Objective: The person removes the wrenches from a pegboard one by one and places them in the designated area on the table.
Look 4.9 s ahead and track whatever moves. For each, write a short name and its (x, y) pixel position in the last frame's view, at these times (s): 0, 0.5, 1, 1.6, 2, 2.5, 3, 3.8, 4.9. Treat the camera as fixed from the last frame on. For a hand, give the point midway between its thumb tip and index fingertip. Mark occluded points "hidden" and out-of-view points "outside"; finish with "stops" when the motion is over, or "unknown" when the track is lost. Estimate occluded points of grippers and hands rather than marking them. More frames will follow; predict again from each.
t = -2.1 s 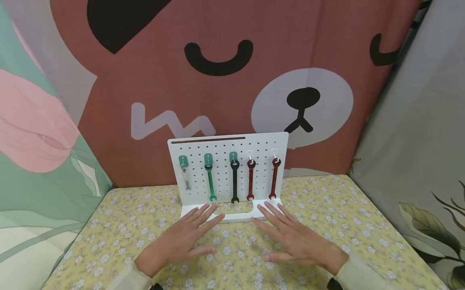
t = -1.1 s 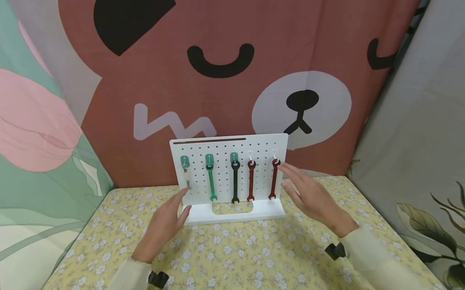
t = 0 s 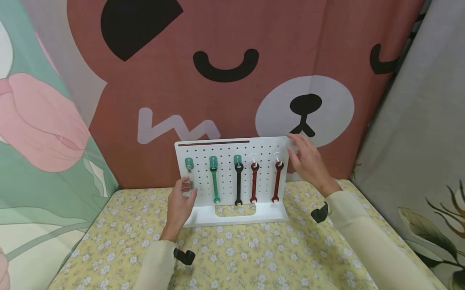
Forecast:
small silver wrench: (191, 180) (192, 179) (192, 180) (192, 181) (192, 184) (190, 186) (191, 185) (185, 185) (176, 217)
left hand: (194, 183) (195, 182) (195, 183) (195, 184) (194, 188) (194, 190) (195, 188) (188, 188) (177, 220)

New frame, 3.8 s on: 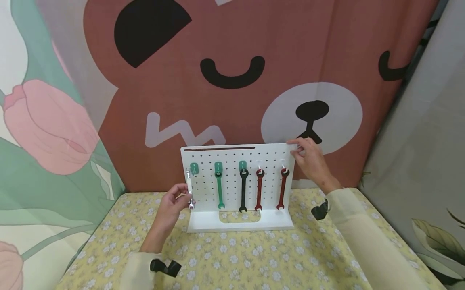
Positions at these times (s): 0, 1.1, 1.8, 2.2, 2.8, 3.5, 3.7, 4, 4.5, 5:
small silver wrench: (190, 189) (180, 222) (182, 222) (182, 222) hidden hidden hidden (182, 222) stops
left hand: (192, 193) (181, 224) (183, 226) (182, 227) (198, 216) (221, 189) (222, 189) (224, 195) stops

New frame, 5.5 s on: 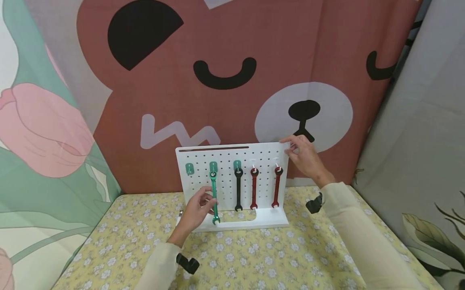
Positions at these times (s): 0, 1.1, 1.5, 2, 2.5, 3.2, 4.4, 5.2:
green wrench: (214, 198) (202, 205) (183, 217) (165, 222) (159, 226) (164, 229) stops
left hand: (217, 195) (206, 203) (187, 213) (171, 215) (165, 219) (169, 225) (170, 223) (211, 209)

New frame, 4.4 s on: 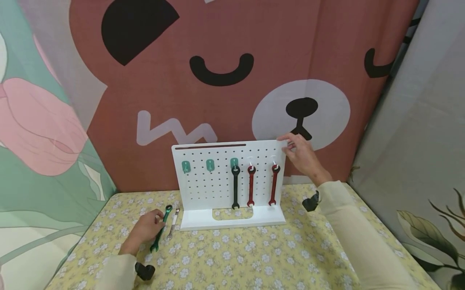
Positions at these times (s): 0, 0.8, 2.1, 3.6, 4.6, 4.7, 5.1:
black wrench: (235, 188) (235, 188) (236, 190) (237, 196) (233, 198) (230, 199) (209, 207)
left hand: (166, 221) (208, 207) (239, 191) (240, 195) (237, 196) (234, 197) (213, 204)

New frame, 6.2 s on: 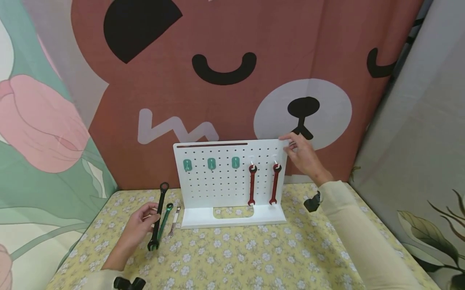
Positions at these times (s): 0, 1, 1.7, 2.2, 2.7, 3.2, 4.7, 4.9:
black wrench: (158, 217) (149, 226) (150, 224) (145, 224) stops
left hand: (161, 210) (150, 221) (150, 222) (152, 222) (182, 215) (232, 206) (257, 191) (258, 189)

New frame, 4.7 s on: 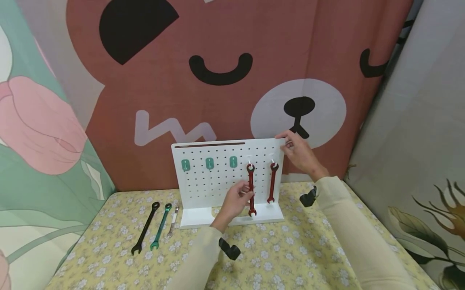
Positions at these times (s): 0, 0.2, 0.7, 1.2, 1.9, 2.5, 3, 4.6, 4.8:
red wrench: (251, 190) (252, 191) (254, 191) (251, 196) (207, 215) (173, 224) (152, 225) hidden (132, 229)
left hand: (255, 190) (255, 187) (257, 186) (254, 192) (212, 207) (177, 213) (157, 214) unknown

